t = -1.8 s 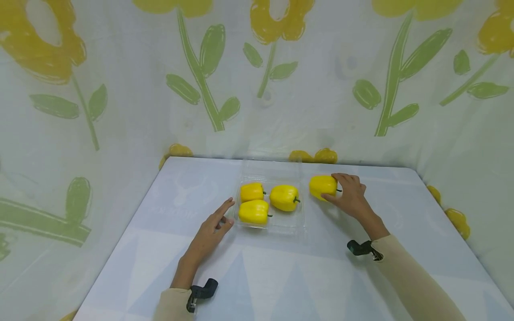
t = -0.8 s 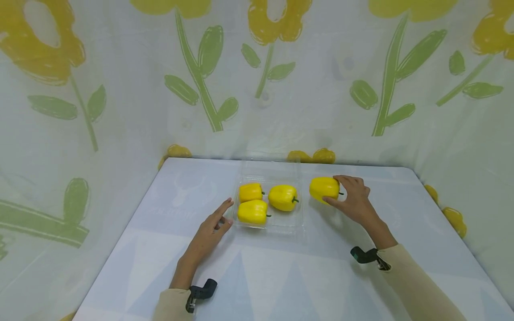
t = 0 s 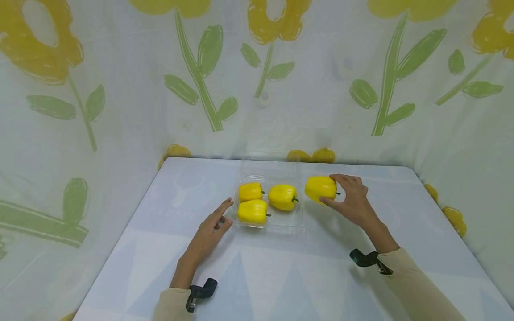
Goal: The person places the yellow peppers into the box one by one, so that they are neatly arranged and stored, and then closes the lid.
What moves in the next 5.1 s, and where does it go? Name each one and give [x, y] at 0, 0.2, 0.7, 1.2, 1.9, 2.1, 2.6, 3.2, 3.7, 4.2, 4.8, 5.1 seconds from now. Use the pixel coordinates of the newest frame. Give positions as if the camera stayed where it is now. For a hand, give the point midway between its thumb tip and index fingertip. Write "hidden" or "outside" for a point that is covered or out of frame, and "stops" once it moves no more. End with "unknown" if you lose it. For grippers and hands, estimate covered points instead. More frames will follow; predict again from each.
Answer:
yellow bell pepper: [320, 189] [319, 189] [315, 191] [308, 194] [297, 199] [294, 200] [289, 204] [285, 210] [284, 211] stops
right hand: [324, 189] [323, 189] [318, 192] [310, 196] [299, 200] [296, 201] [291, 204] [287, 210] stops

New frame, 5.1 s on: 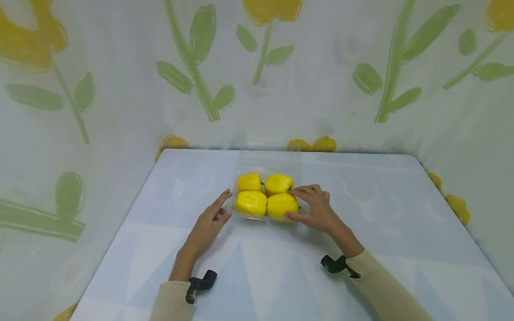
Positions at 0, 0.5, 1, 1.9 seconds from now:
right hand: [285, 205] [307, 191] [308, 186] [304, 170]

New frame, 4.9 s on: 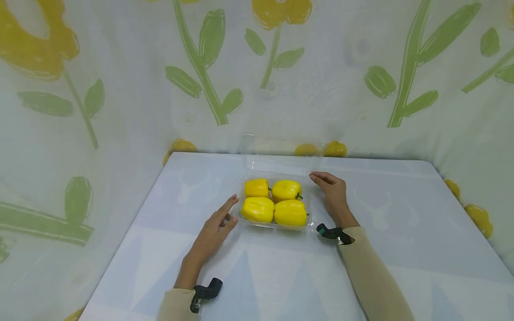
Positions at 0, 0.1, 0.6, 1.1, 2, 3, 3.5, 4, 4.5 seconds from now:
right hand: [310, 175] [310, 175] [311, 176] [311, 179] [314, 176] [311, 180] [312, 182] [311, 194] [313, 211]

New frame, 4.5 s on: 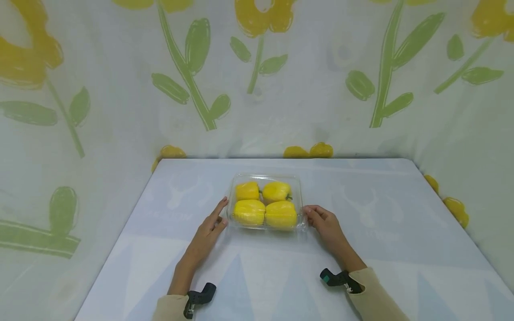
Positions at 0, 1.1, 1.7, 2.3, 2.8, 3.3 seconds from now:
left hand: [225, 211] [226, 211] [225, 211] [226, 211] [224, 211] [225, 223]
right hand: [303, 210] [300, 230] [299, 227] [305, 213] [302, 218] [302, 218]

